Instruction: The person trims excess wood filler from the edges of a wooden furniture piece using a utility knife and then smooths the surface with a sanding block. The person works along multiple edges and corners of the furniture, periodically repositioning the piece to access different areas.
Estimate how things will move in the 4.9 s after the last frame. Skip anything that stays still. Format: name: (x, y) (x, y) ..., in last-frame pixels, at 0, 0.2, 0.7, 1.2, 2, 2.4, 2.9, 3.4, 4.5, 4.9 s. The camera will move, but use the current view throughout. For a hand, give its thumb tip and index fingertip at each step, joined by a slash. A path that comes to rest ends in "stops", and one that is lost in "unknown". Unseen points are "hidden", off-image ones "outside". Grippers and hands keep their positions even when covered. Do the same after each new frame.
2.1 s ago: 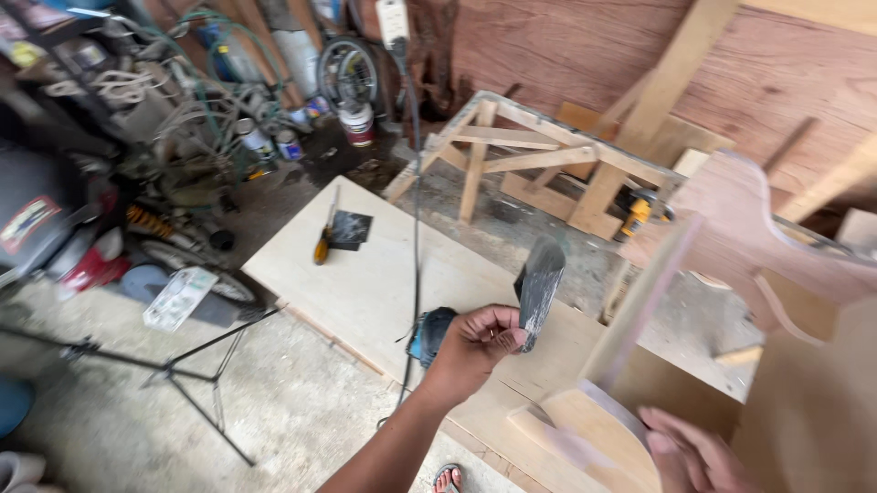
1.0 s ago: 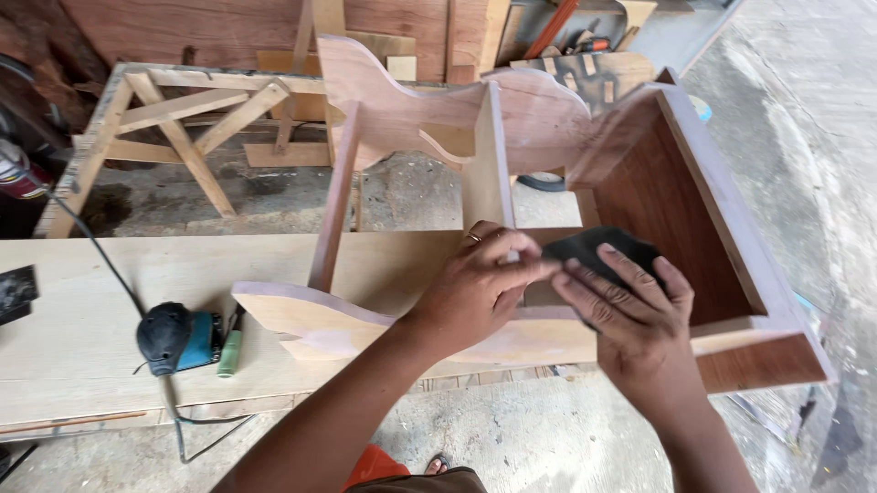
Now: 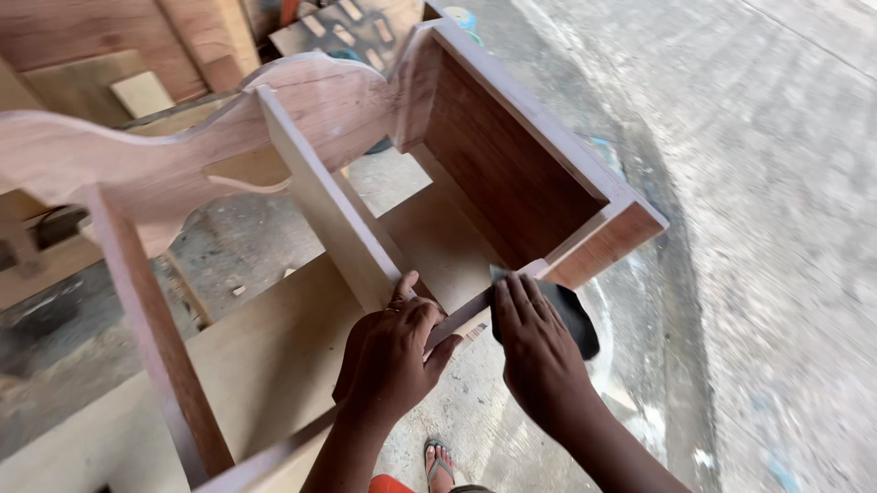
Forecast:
black sandpaper sheet: (555, 312) (547, 323) (559, 325) (563, 322) (480, 335) (493, 311) (478, 327) (445, 364) outside outside
left hand: (460, 336)/(438, 329) (457, 338)/(435, 334) (457, 338)/(438, 328) (455, 338)/(438, 328) (418, 337)/(445, 327) (406, 336)/(444, 330) (406, 340)/(442, 331) (400, 324)/(446, 328) outside outside
right hand: (531, 342)/(498, 282) (505, 326)/(495, 277) (522, 333)/(507, 269) (539, 333)/(520, 264) (474, 337)/(500, 312) (494, 307)/(520, 295) (477, 325)/(506, 304) (442, 365)/(476, 324) outside (96, 474)/(132, 441)

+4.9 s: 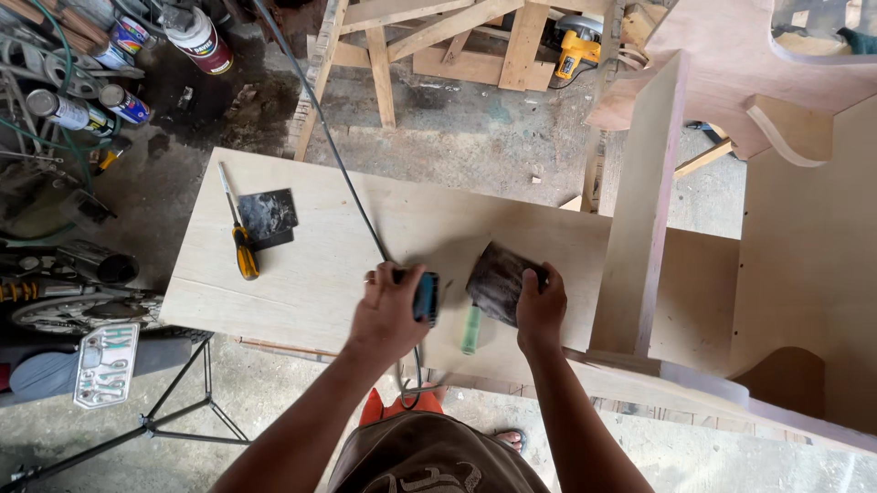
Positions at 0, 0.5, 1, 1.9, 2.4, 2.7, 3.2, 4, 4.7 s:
black sandpaper sheet: (503, 283) (432, 287) (432, 287) hidden hidden hidden hidden hidden hidden
green-handled knife: (473, 320) (471, 321) (474, 340) outside outside outside outside outside outside
blue and black electric palm sander: (408, 294) (358, 266) (335, 288) hidden hidden hidden hidden hidden hidden
left hand: (422, 326)/(422, 274) (367, 290)/(371, 249) (449, 264)/(443, 243) outside outside outside outside outside outside
right hand: (532, 270)/(545, 265) (474, 281)/(478, 269) (484, 371)/(468, 333) outside outside outside outside outside outside

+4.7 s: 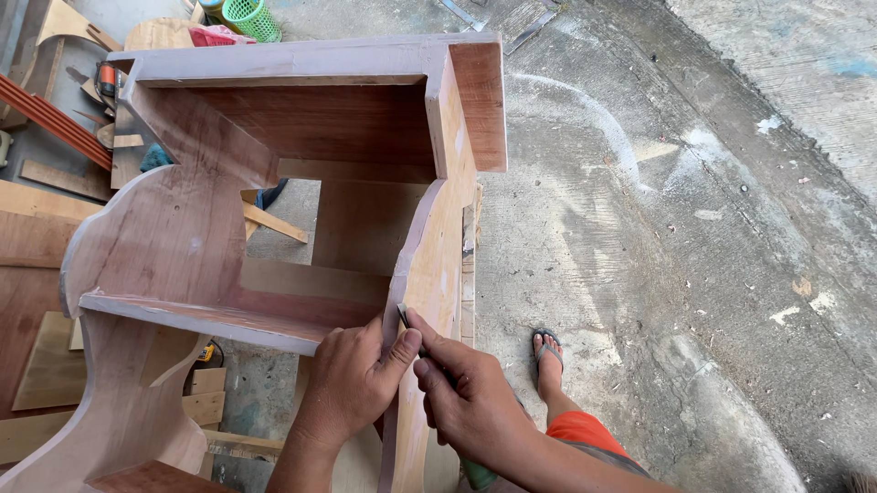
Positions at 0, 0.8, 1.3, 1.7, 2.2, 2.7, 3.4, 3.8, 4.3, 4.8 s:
green-handled knife: (447, 400) (443, 380) (447, 376) (448, 377) (455, 367) (461, 339) (465, 331) (456, 331) (452, 329) (485, 282)
left hand: (415, 334)/(398, 345) (419, 317)/(396, 346) (417, 318)/(390, 355) (409, 319)/(395, 348) (400, 321)/(387, 358) (432, 312)/(417, 318) (434, 264)/(437, 238) (429, 265)/(428, 245) (431, 262)/(434, 248) (433, 270)/(426, 245)
right hand: (417, 365)/(401, 312) (418, 339)/(410, 288) (418, 340)/(407, 289) (419, 341)/(408, 287) (428, 333)/(412, 277) (438, 299)/(420, 255) (441, 289)/(412, 258) (431, 293)/(422, 249) (430, 281)/(424, 240) (470, 255)/(458, 224)

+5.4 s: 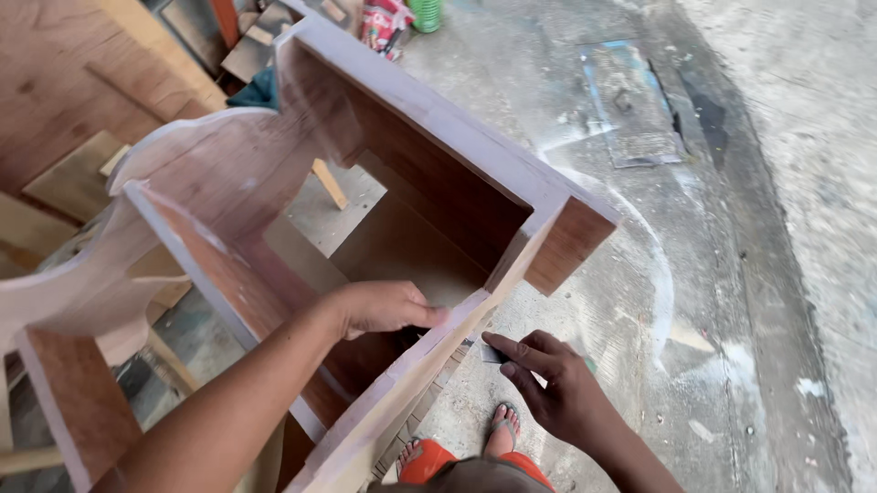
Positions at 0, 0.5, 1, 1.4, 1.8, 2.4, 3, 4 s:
green-handled knife: (534, 360) (527, 296) (526, 293) (529, 284) (526, 281) (511, 287) (514, 280) (501, 286)
left hand: (448, 316)/(438, 333) (408, 397)/(377, 380) (476, 349)/(391, 357) (479, 345)/(398, 351) (476, 338)/(401, 350) (455, 339)/(402, 350) (463, 335)/(402, 350) (443, 344)/(400, 346)
right hand: (504, 366)/(487, 334) (492, 316)/(455, 298) (486, 322)/(450, 307) (497, 319)/(454, 307) (499, 319)/(452, 310) (475, 338)/(437, 318) (494, 313)/(442, 315) (483, 323)/(430, 324)

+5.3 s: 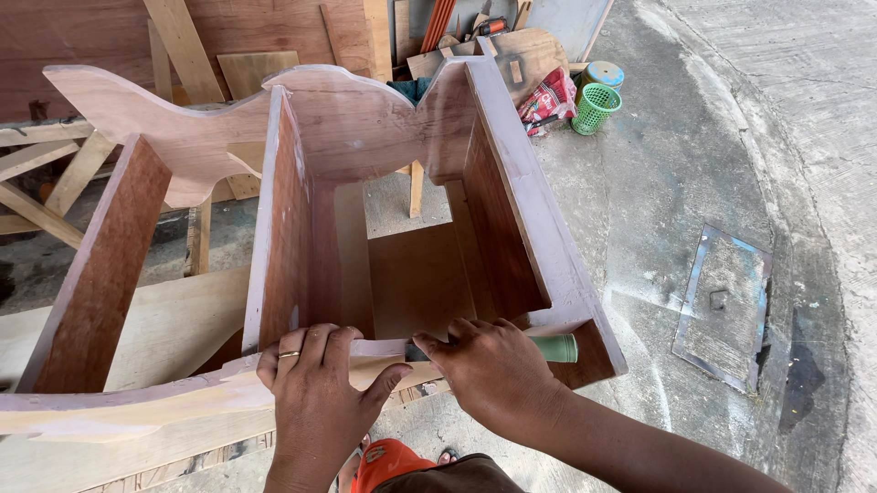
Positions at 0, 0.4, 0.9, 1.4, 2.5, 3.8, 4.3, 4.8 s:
green-handled knife: (496, 349) (492, 349) (490, 349) (479, 345) (475, 352) (468, 359) (471, 350) (446, 260)
left hand: (407, 367)/(355, 336) (402, 362)/(354, 335) (408, 365)/(357, 337) (393, 364)/(357, 337) (397, 362)/(359, 339) (391, 361)/(358, 341) (398, 372)/(357, 340) (384, 348)/(352, 346)
right hand: (458, 365)/(418, 335) (445, 363)/(414, 336) (442, 363)/(414, 339) (443, 367)/(400, 344) (426, 368)/(394, 339) (415, 364)/(389, 341) (416, 366)/(381, 340) (420, 274)/(422, 269)

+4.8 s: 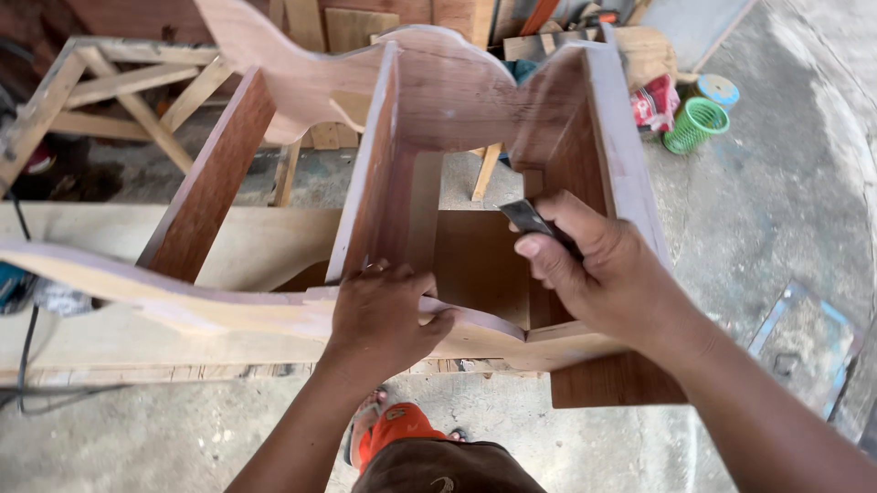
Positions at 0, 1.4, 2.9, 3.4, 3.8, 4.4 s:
green-handled knife: (555, 240) (418, 197) (410, 213) (426, 216) (398, 220) (413, 206)
left hand: (454, 313)/(423, 304) (434, 291)/(427, 279) stops
right hand: (527, 247)/(526, 243) (429, 258)/(441, 269) (430, 268)/(434, 282) (428, 273)/(437, 282) (420, 275)/(435, 277) (427, 262)/(438, 273)

